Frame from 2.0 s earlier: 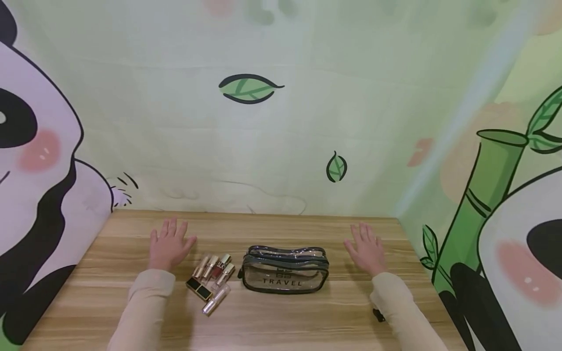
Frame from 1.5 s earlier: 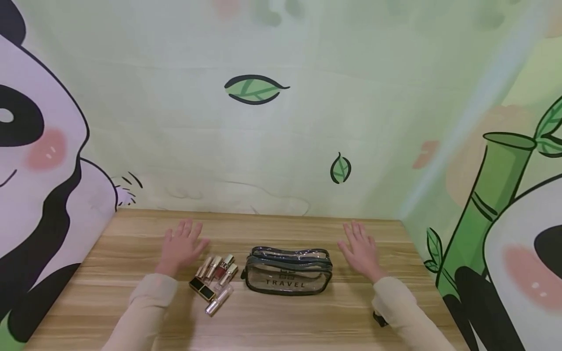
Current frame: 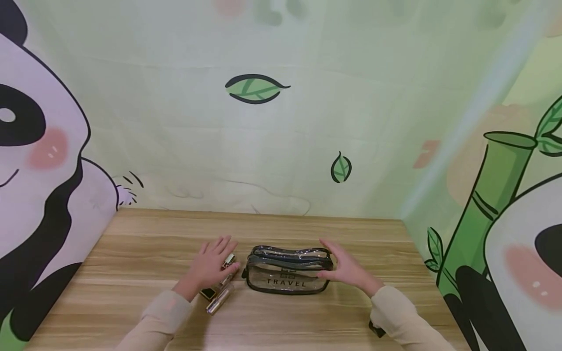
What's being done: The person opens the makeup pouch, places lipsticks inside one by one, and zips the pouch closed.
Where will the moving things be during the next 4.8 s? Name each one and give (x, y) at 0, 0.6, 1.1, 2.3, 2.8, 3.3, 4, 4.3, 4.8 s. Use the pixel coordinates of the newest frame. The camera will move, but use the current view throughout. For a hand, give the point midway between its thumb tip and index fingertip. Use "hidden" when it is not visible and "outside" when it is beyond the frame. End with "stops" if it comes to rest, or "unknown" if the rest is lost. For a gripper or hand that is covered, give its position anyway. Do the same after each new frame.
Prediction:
clear makeup pouch with black trim: (288, 270) (289, 270) (290, 270) (296, 270) (299, 270) (303, 271) stops
left hand: (239, 246) (245, 253) (247, 257) (259, 258) (265, 258) (272, 258) (276, 258) stops
right hand: (312, 249) (314, 253) (314, 254) (323, 254) (326, 254) (331, 254) (328, 251) (321, 249) (309, 248)

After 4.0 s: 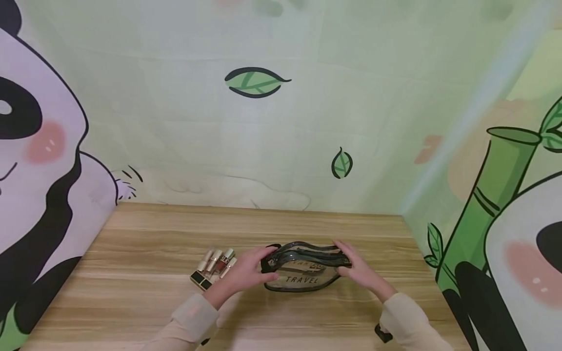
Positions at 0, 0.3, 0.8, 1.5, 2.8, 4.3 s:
left hand: (276, 254) (278, 254) (278, 254) (280, 254) (285, 254) (287, 254)
right hand: (328, 247) (321, 245) (309, 244) (299, 243) (286, 253) (285, 259)

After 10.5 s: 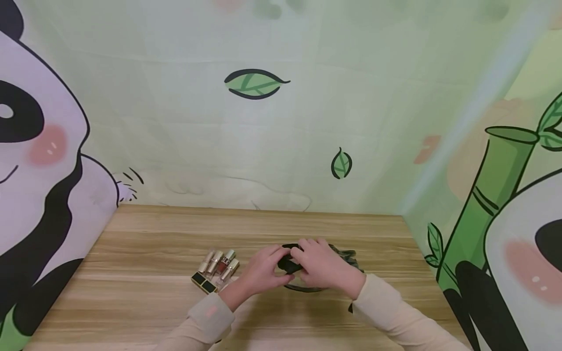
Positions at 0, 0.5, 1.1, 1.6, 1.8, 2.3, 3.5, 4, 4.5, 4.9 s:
left hand: (290, 257) (289, 258) (289, 259) (288, 261) (288, 261) (287, 263) (279, 260) (279, 260) (275, 259) (274, 259)
right hand: (294, 256) (293, 253) (295, 256) (295, 256) (294, 256) (294, 259) (286, 249) (287, 247) (288, 246) (291, 243)

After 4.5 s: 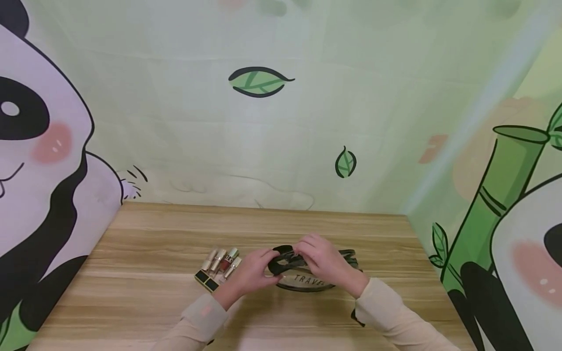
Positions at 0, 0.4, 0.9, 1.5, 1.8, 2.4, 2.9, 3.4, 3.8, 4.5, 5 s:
clear makeup pouch with black trim: (313, 267) (312, 267) (312, 265) (312, 265) (312, 265) (310, 265) (309, 265) (308, 265) (306, 265) (303, 264) (301, 264)
left hand: (279, 258) (277, 258) (281, 250) (280, 256) (279, 256) (277, 256) (273, 256) (272, 255) (269, 254) (265, 255) (262, 257)
right hand: (291, 245) (295, 242) (293, 238) (290, 239) (290, 239) (296, 241) (298, 241) (298, 241) (298, 241) (303, 243) (309, 243)

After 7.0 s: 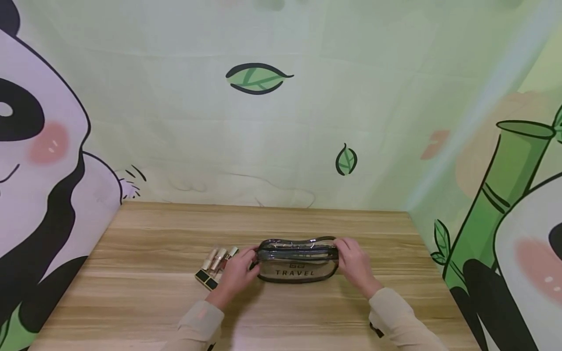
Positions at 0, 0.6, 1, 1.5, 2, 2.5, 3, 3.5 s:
right hand: (330, 241) (334, 240) (337, 241) (338, 241) (339, 241) (341, 242) (343, 243) (342, 246)

